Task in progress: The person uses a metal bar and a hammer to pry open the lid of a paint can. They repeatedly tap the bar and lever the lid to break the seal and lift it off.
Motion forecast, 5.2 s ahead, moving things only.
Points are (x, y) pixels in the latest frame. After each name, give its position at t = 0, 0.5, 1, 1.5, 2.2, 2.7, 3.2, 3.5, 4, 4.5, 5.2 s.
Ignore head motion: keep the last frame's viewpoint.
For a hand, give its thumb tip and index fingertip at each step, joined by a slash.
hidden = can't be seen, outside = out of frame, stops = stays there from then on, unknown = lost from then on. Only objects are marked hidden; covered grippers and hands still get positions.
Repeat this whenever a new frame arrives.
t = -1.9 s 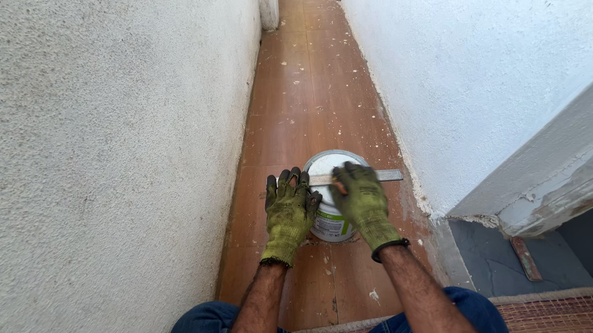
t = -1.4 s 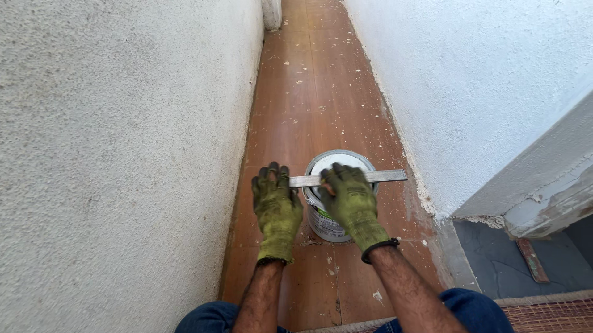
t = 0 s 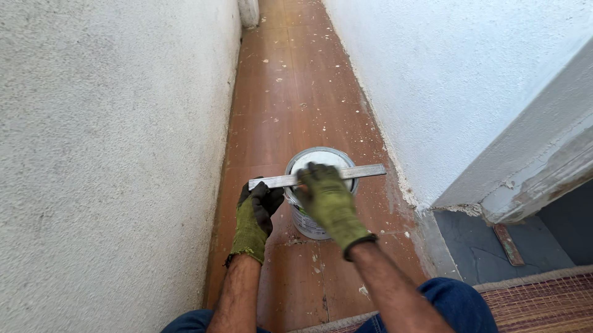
flat metal bar: (317, 177) (318, 177) (319, 177) (319, 175) (321, 176) (320, 178) (314, 181) (304, 180) (308, 181) (306, 193) (315, 192)
round abrasive disc: (307, 186) (313, 184) (319, 182) hidden hidden (310, 194) (403, 161) (351, 172) (364, 137) (367, 139) (412, 146)
left hand: (261, 186)/(262, 179) (262, 187)/(266, 183) (240, 185)/(261, 182) (231, 182)/(252, 178) (260, 184)/(260, 181) (260, 185)/(262, 184) (247, 190)/(249, 187) (240, 189)/(241, 185) (242, 190)/(244, 187) (215, 195)/(225, 190) (220, 185)/(231, 179)
right hand: (299, 187)/(299, 172) (305, 185)/(309, 168) (311, 186)/(313, 167) (304, 181)/(306, 167) (342, 176)/(348, 162) (304, 200)/(301, 182) (416, 144)/(408, 151) (363, 157)/(353, 155) (378, 129)/(361, 131) (387, 124)/(378, 125) (421, 136)/(419, 134)

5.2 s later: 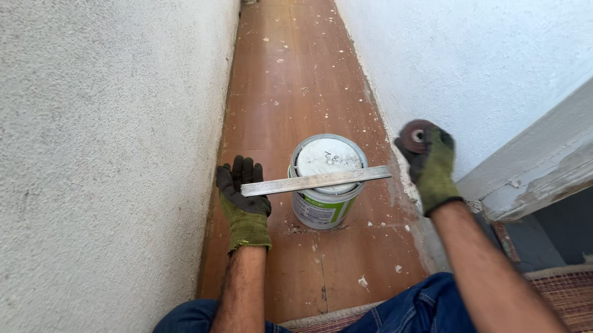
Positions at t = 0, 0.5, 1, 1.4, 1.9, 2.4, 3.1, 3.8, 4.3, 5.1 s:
flat metal bar: (316, 180) (302, 182) (287, 182) (280, 182) (281, 180) (280, 183) (277, 184) (281, 182) (277, 183) (279, 179)
round abrasive disc: (419, 137) (358, 186) (359, 178) (357, 175) (358, 173) (357, 172) (361, 176) (371, 146) (358, 168) (350, 170)
left hand: (217, 170)/(228, 164) (261, 170)/(256, 164) (249, 164)/(253, 162) (250, 167)/(249, 164) (255, 165)/(254, 166) (336, 181)/(328, 166) (335, 180)/(329, 166) (331, 179)/(327, 167) (332, 180)/(326, 166) (325, 182)/(315, 170)
right hand: (429, 127)/(427, 125) (353, 189)/(347, 175) (347, 188)/(346, 174) (347, 179)/(348, 162) (350, 179)/(350, 160) (348, 183)/(347, 163) (350, 188)/(347, 170) (362, 148)/(364, 139) (349, 176)/(351, 159) (342, 184)/(339, 168)

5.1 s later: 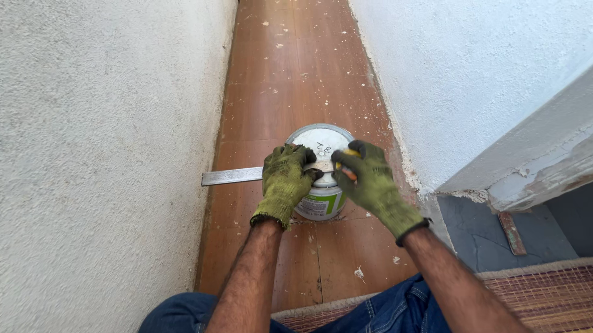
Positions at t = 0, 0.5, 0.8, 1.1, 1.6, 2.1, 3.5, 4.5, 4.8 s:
round abrasive disc: (347, 164) (342, 160) (338, 160) (338, 158) (344, 156) (339, 153) (337, 150) (338, 154) (339, 148)
right hand: (339, 178)/(337, 162) (330, 169)/(330, 153) (328, 170)/(325, 156) (330, 164)/(330, 150) (329, 160)/(334, 140) (323, 149)/(334, 143) (326, 143)/(340, 134) (327, 148)/(340, 139) (327, 138)/(341, 129)

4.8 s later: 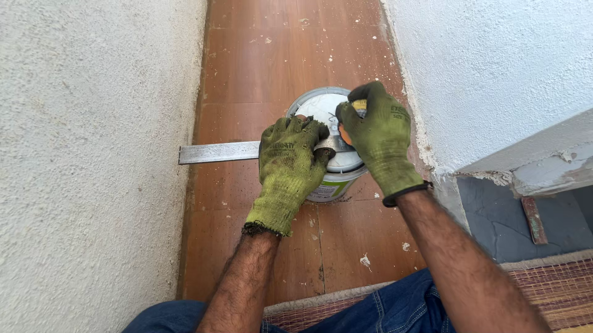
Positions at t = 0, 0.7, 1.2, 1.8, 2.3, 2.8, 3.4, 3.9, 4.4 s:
flat metal bar: (268, 149) (267, 149) (268, 148) (270, 148) (277, 148) (284, 142) (289, 142) (295, 142) (299, 142)
round abrasive disc: (354, 121) (354, 120) (350, 130) (362, 122) (352, 121) (353, 123) (312, 137) hidden hidden
left hand: (330, 152)/(323, 132) (329, 150)/(323, 131) (322, 149)/(322, 130) (323, 150)/(321, 132) (324, 149)/(321, 127) (222, 140)/(217, 137) (193, 138)/(207, 134) (226, 149)/(221, 147) (227, 146)/(223, 145)
right hand: (340, 109)/(357, 97) (342, 105)/(358, 96) (338, 115)/(352, 110) (359, 101)/(373, 102) (346, 105)/(362, 101) (347, 106)/(363, 103) (306, 115)/(318, 113) (279, 120)/(289, 112) (254, 127)/(266, 128)

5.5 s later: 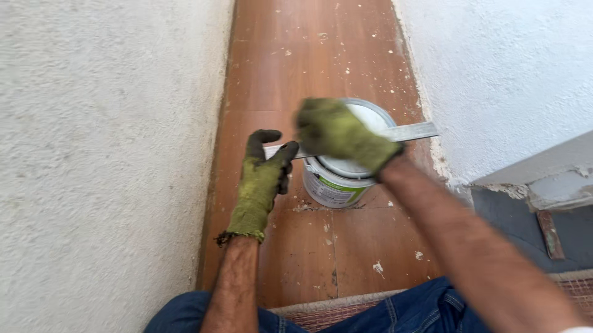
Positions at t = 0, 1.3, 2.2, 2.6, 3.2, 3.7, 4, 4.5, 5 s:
flat metal bar: (350, 142) (360, 140) (358, 138) (359, 137) (361, 137) (356, 135) stops
round abrasive disc: hidden (324, 133) (330, 132) (344, 130) (331, 131) (344, 127) (340, 134) (343, 130) hidden
left hand: (294, 145)/(280, 135) (307, 112)/(293, 111) (306, 112)/(298, 112) (305, 116)/(298, 113) (309, 115)/(301, 112) (308, 115)/(298, 109) (306, 118)/(299, 114) stops
right hand: (305, 132)/(303, 126) (311, 112)/(317, 115) (320, 106)/(328, 109) (329, 110)/(338, 115) (317, 108)/(326, 112) (335, 102)/(341, 110) (331, 104)/(339, 111) (334, 105)/(340, 109) (319, 114)/(324, 116)

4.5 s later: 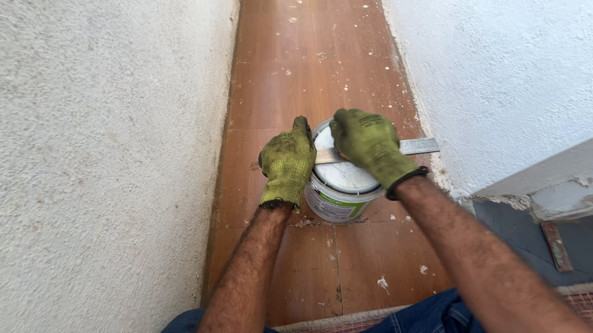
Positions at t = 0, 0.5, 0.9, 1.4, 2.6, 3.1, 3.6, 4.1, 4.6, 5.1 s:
flat metal bar: (355, 153) (357, 155) (358, 155) (373, 155) (373, 155) (376, 156) (376, 155) (369, 159) (377, 157) (371, 154)
round abrasive disc: (344, 147) hidden hidden hidden hidden hidden hidden (377, 149) (326, 160) (323, 162)
left hand: (306, 135)/(299, 132) (310, 134)/(302, 132) (310, 136)/(301, 131) (324, 127)/(318, 132) (331, 136)/(323, 114) (333, 137)/(324, 114) (326, 139)/(321, 117) (312, 139)/(300, 126) (297, 166)/(286, 146) (285, 159)/(297, 166)
right hand: (333, 124)/(340, 126) (319, 132)/(325, 133) (318, 138)/(324, 136) (333, 134)/(339, 137) (348, 132)/(351, 138) (336, 129)/(340, 134) (349, 135)/(354, 139) (361, 131)/(366, 131) (319, 172)/(322, 146) (314, 179)/(309, 157)

